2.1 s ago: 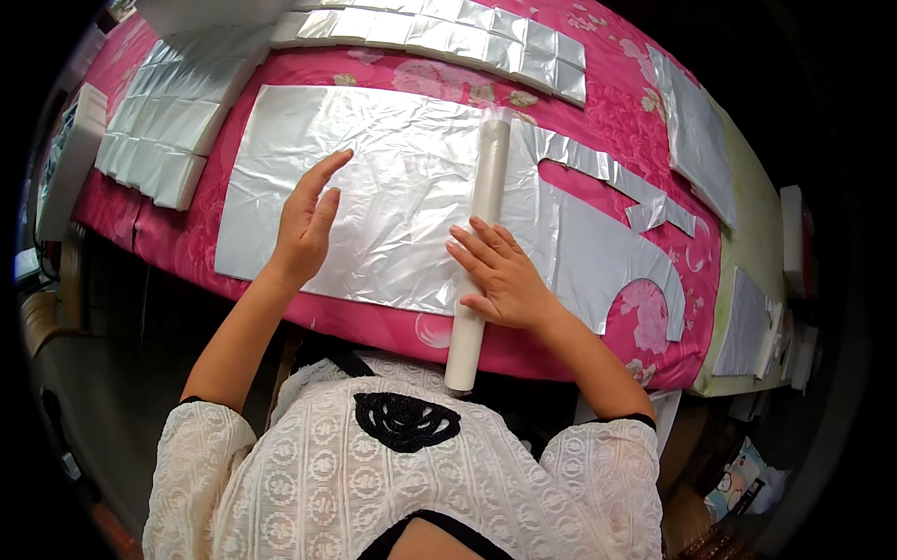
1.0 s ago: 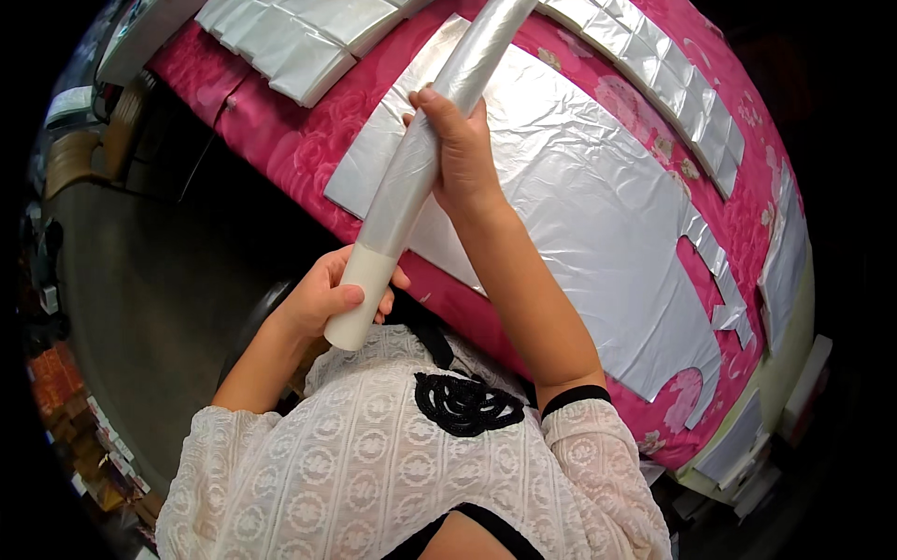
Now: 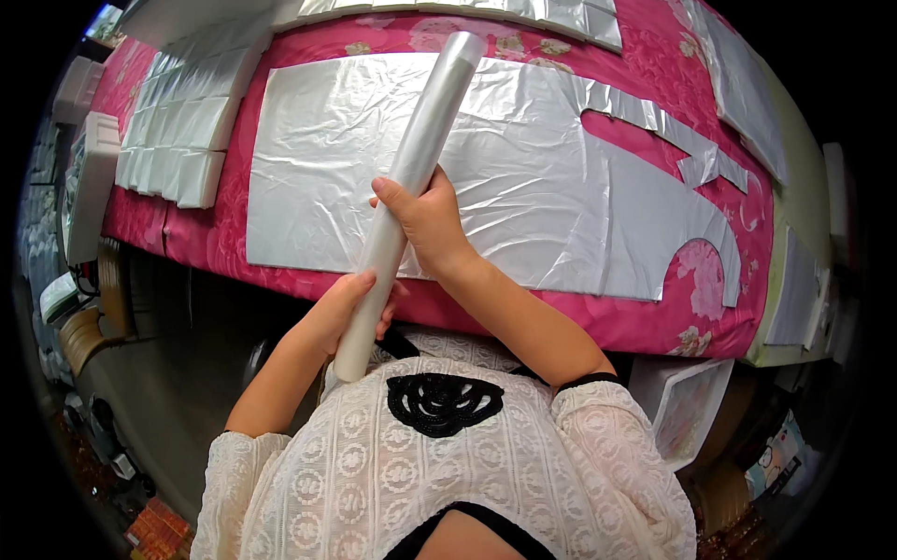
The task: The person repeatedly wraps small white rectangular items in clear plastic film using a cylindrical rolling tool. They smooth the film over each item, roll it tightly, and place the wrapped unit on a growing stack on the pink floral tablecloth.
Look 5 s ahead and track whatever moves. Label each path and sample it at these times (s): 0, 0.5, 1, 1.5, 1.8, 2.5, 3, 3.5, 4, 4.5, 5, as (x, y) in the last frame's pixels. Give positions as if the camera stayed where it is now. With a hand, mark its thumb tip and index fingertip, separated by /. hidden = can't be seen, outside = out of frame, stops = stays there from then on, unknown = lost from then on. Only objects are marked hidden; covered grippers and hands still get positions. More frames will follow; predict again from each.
white plastic pipe: (409, 186) (403, 250) (401, 279) (445, 304) (463, 219) (475, 225) (486, 240) (481, 76) (479, 95) stops
thin translucent plastic bag: (422, 154) (423, 219) (452, 215) (510, 184) (484, 182) (478, 188) (478, 193) (470, 207) (465, 242) (464, 240) (475, 178)
left hand: (370, 274)/(398, 293) (346, 332)/(375, 353) (340, 348)/(369, 361) (363, 337)/(359, 309) (438, 276)/(458, 227) (463, 343)/(481, 275) (472, 343)/(489, 281) (452, 340)/(475, 301) (436, 334)/(446, 307) (441, 251)/(461, 211) (483, 261)/(469, 193)
right hand: (383, 173)/(401, 162) (498, 116)/(493, 125) (538, 111)/(539, 118) (579, 89)/(576, 95) (525, 87)/(525, 94) (503, 254)/(494, 213) (532, 250)/(507, 217) (507, 95)/(483, 66) (494, 259)/(465, 232) (496, 238)/(484, 219) (494, 200)/(498, 195)

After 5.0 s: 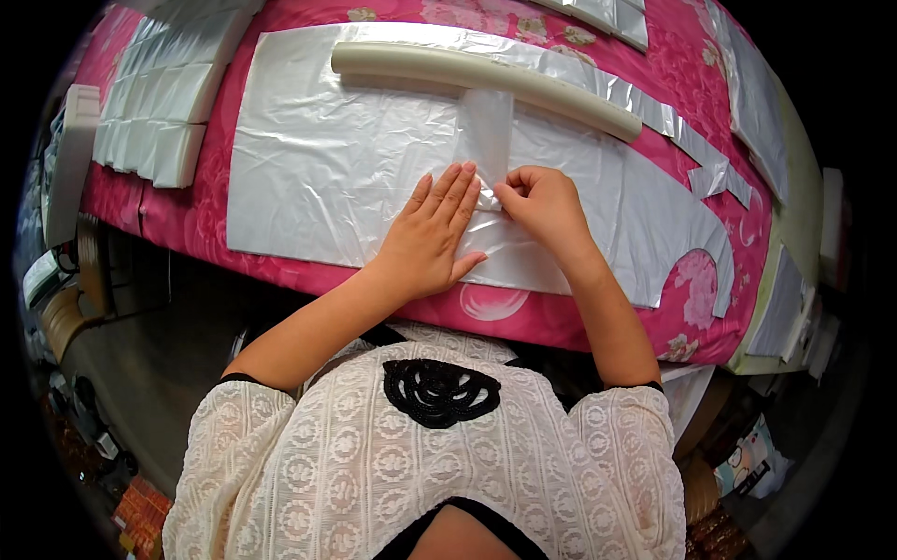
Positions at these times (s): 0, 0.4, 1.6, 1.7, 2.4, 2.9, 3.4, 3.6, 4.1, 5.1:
thin translucent plastic bag: (479, 165) (480, 164) (461, 192) (461, 191) (463, 202) (398, 314) (544, 159) (625, 55) (610, 35) (630, 55)
stack of folded plastic bags: (632, 28) (632, 28) (632, 28) (632, 28) (632, 28) (632, 28) (632, 28) (632, 28) (614, 36) (639, 44)
left hand: (482, 255)/(473, 181) (454, 224)/(469, 189) (441, 207)/(418, 154) (435, 204)/(414, 143) (491, 263)/(466, 165) (381, 320)/(412, 280) (444, 264)/(460, 223) (466, 251)/(485, 210) (462, 236)/(483, 193) (494, 213)/(518, 163)
right hand: (498, 191)/(502, 184) (497, 194)/(485, 155) (486, 200)/(491, 209) (486, 198)/(491, 210) (500, 234)/(514, 225) (431, 329)/(423, 280) (570, 159)/(570, 149) (640, 53)/(641, 48) (613, 31)/(629, 38) (646, 49)/(658, 47)

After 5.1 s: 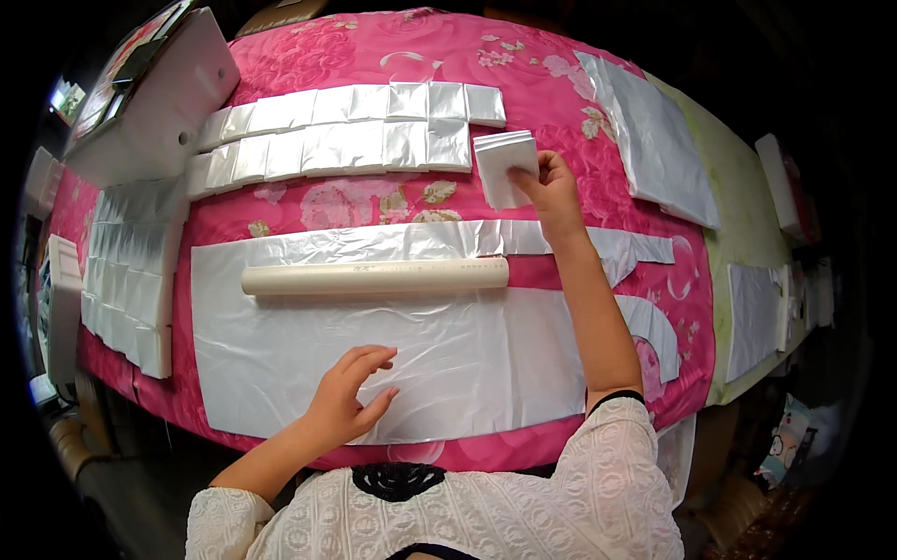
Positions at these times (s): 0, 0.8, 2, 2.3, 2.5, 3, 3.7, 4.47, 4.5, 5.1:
white plastic pipe: (373, 277) (373, 277) (373, 277) (373, 277) (373, 277) (373, 277) (373, 277) (383, 323) (382, 337) (444, 358)
thin translucent plastic bag: (507, 174) (458, 340) (494, 151) stops
thin translucent plastic bag: (406, 336) (406, 336) (406, 336) (406, 336) (406, 336) (406, 336) (406, 336) (406, 336) (406, 336) (401, 315)
stack of folded plastic bags: (506, 165) (459, 331) (494, 154) stops
folded plastic bag packet: (485, 105) (485, 105) (478, 103) (490, 107) (496, 109) (507, 113) (477, 108) (489, 109) stops
left hand: (392, 391)/(397, 350) (469, 339)/(455, 303) (330, 395)/(334, 361) (333, 399)/(335, 365) (336, 398)/(339, 365) (340, 397)/(344, 365) (342, 396)/(345, 365) (353, 389)/(349, 348) (363, 393)/(357, 346) (469, 410)/(474, 366)
right hand: (508, 174)/(523, 160) (464, 324)/(464, 308) (479, 110)/(495, 115) (492, 114)/(503, 115) (500, 118)/(510, 119) (505, 120)/(511, 123) (469, 103)/(492, 108) (451, 389)/(451, 347) (446, 402)/(446, 360) (653, 320)/(658, 307)

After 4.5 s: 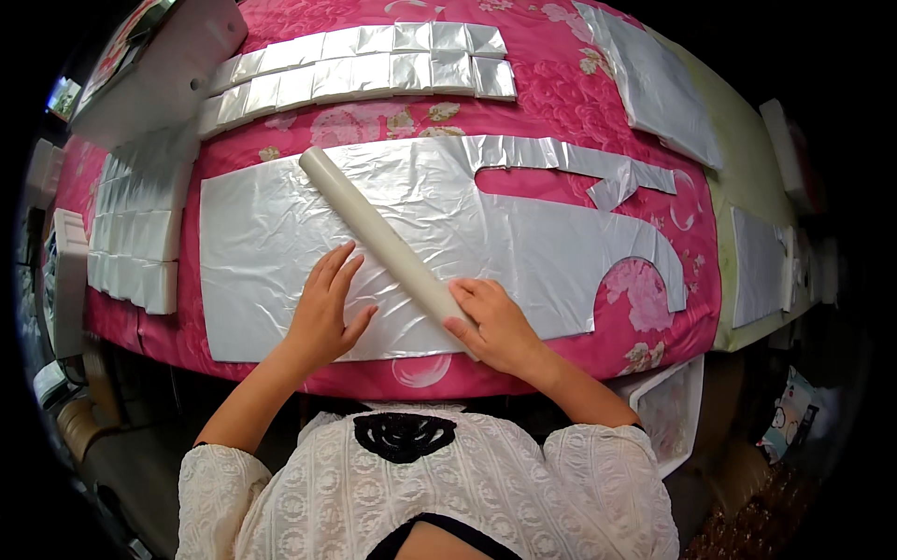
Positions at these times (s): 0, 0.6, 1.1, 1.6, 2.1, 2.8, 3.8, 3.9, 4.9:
white plastic pipe: (387, 246) (449, 267) (454, 266) (460, 270) (457, 274) (460, 273) (469, 280) stops
thin translucent plastic bag: (418, 244) (406, 245) (409, 246) (415, 244) (414, 255) (379, 257) (379, 253) (379, 250) (390, 248)
left hand: (368, 309)/(362, 256) (476, 326)/(479, 279) (481, 327)/(484, 279) (481, 326)/(488, 280) (485, 325)/(494, 278) (274, 285)/(276, 290) (453, 293)/(447, 243) stops
right hand: (452, 315)/(451, 272) (657, 251)/(662, 240) (652, 246)/(656, 244) (666, 250)/(670, 242) (665, 259)/(669, 260) (454, 389)/(486, 376) (467, 266)/(481, 280) (462, 204)/(465, 228) (695, 142)/(680, 130)

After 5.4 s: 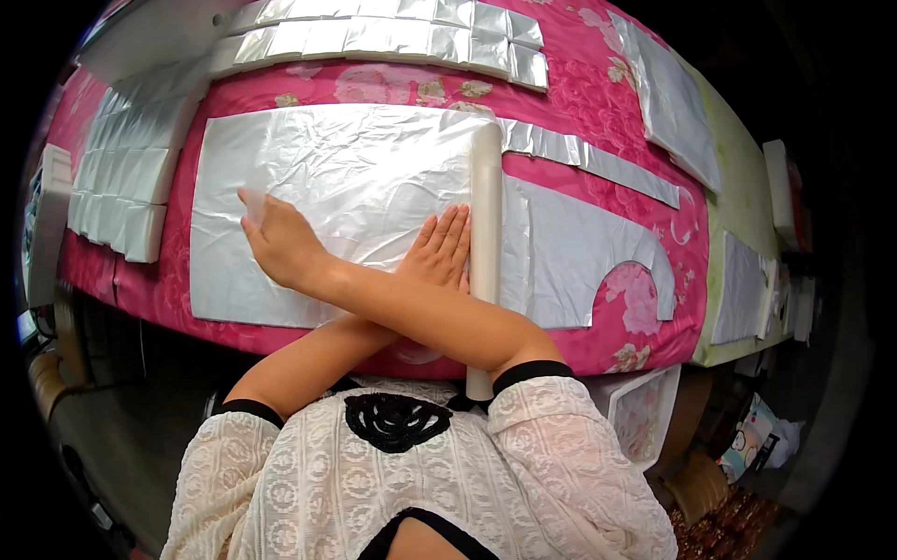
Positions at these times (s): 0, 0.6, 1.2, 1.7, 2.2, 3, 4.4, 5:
white plastic pipe: (485, 259) (490, 258) (302, 263) (236, 271) (222, 275) (326, 224) (359, 365) (395, 255)
thin translucent plastic bag: (367, 213) (351, 214) (252, 239) (231, 235) (217, 243) (329, 193) (437, 218) (400, 210)
left hand: (462, 273)/(466, 221) (467, 274)/(470, 217) (204, 327)/(199, 291) (264, 355)/(218, 325) (216, 384)/(275, 340) (321, 316)/(324, 305) (288, 412)/(300, 386) (381, 368)/(393, 301)
right hand: (243, 227)/(247, 193) (491, 291)/(487, 250) (305, 299)/(282, 269) (196, 250)/(185, 216) (183, 203)/(197, 180) (294, 229)/(313, 210) (511, 126)/(508, 129) (440, 131)/(444, 130)

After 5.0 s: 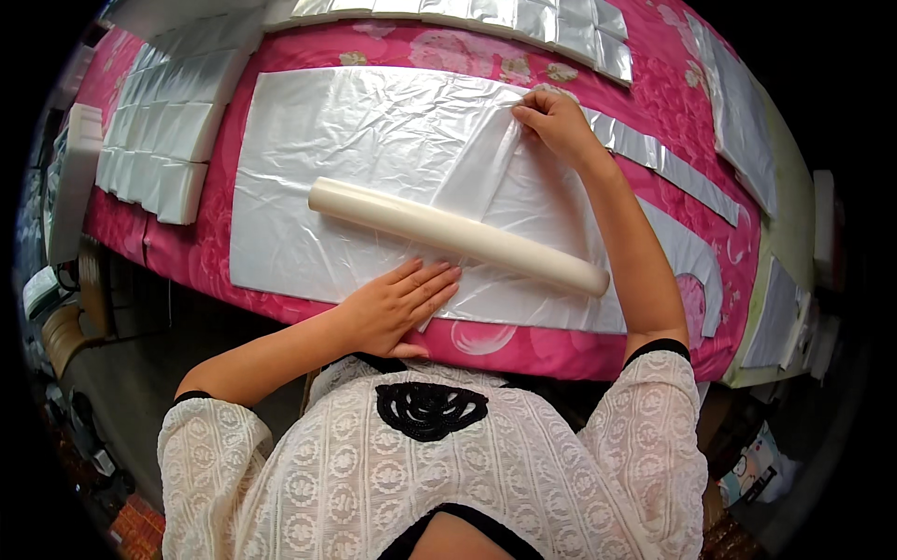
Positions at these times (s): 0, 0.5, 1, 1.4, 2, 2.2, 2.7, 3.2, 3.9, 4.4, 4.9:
white plastic pipe: (460, 235) (500, 212) (471, 241) (475, 95) (469, 116) stops
thin translucent plastic bag: (469, 189) (460, 213) (446, 208) (445, 219) (445, 261) (444, 257) (453, 196) (449, 192) (445, 244) (425, 216) (437, 224)
left hand: (432, 353)/(453, 284) (449, 355)/(458, 286) (466, 354)/(468, 291) (438, 353)/(452, 312) (422, 322)/(438, 262) (419, 276)/(439, 239) (452, 272)/(445, 212) (434, 238)/(439, 221) (433, 291)/(424, 232) (418, 236)/(376, 189) (459, 267)/(424, 189)
right hand: (516, 109)/(518, 108) (525, 239)/(522, 196) (505, 251)/(482, 220) (498, 121)/(475, 88) (463, 264)/(446, 244) (468, 257)/(456, 240) (466, 223)/(476, 207) (484, 212)/(457, 182) (465, 248)/(461, 244) (445, 219)/(460, 228) (445, 225)/(460, 229)

